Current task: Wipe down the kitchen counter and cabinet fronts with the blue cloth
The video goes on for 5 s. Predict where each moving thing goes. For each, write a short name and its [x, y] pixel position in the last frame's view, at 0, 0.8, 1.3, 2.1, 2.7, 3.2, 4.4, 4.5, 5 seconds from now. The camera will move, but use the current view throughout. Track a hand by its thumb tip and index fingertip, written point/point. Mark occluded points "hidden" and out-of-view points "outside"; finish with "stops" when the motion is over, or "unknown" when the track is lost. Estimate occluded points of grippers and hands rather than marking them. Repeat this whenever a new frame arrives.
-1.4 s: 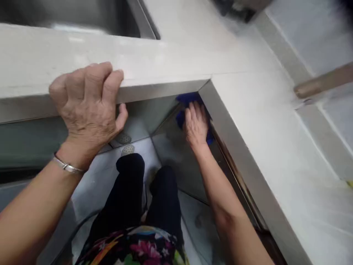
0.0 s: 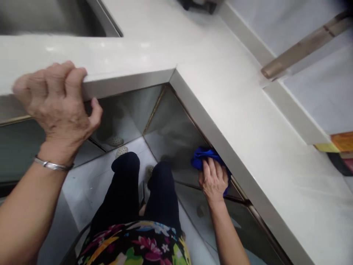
blue cloth: [208, 161] [169, 101] [168, 107] [160, 100] [148, 101] [110, 113] [51, 138] [50, 137] outside
right hand: [202, 170]/[202, 158] [164, 107]/[162, 95] [167, 115]/[164, 104] [166, 100]/[172, 93] [150, 102]/[156, 90] [110, 116]/[112, 110] [56, 150]/[51, 136] [53, 149]/[50, 139] outside

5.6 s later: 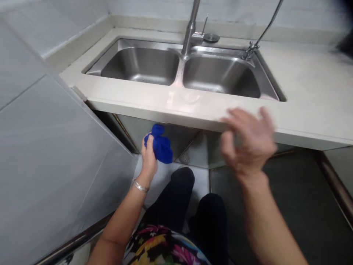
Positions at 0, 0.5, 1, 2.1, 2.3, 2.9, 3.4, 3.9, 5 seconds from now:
blue cloth: [160, 145] [173, 136] [193, 140] [132, 128] [128, 126] [141, 129] [178, 138] [146, 131] [170, 134]
left hand: [150, 135]/[152, 134] [171, 128]/[164, 125] [194, 133]/[189, 131] [128, 116]/[120, 119] [118, 114]/[111, 117] [134, 119]/[128, 119] [175, 132]/[171, 130] [144, 123]/[136, 122] [166, 130]/[163, 127]
right hand: [222, 132]/[216, 120] [248, 119]/[245, 108] [250, 117]/[243, 107] [252, 119]/[247, 108] [252, 119]/[246, 109] [248, 118]/[246, 108] stops

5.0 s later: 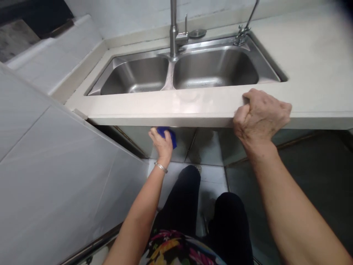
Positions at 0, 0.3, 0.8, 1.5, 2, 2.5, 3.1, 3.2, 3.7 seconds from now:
blue cloth: [168, 136] [192, 134] [204, 144] [226, 190] [295, 165] [304, 139] [289, 135] [279, 135] [221, 133]
left hand: [163, 132]/[160, 130] [189, 134]/[186, 129] [201, 139]/[201, 132] [242, 168]/[249, 168] [214, 99]/[221, 95] [180, 102]/[180, 94] [181, 101]/[179, 95] [181, 101]/[179, 95] [182, 104]/[182, 97]
right hand: [243, 109]/[241, 97] [243, 108]/[238, 98] [239, 151]/[236, 136] [237, 184]/[234, 177] [315, 158]/[324, 160] [322, 134]/[347, 132] [268, 129]/[288, 124] [261, 130]/[278, 125] [203, 137]/[209, 128]

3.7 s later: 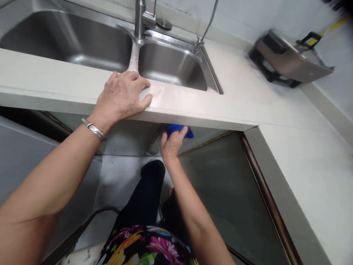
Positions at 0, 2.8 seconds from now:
blue cloth: [180, 131] [344, 203]
left hand: [152, 98]/[150, 90] [231, 98]/[226, 86]
right hand: [165, 134]/[171, 126] [352, 205]/outside

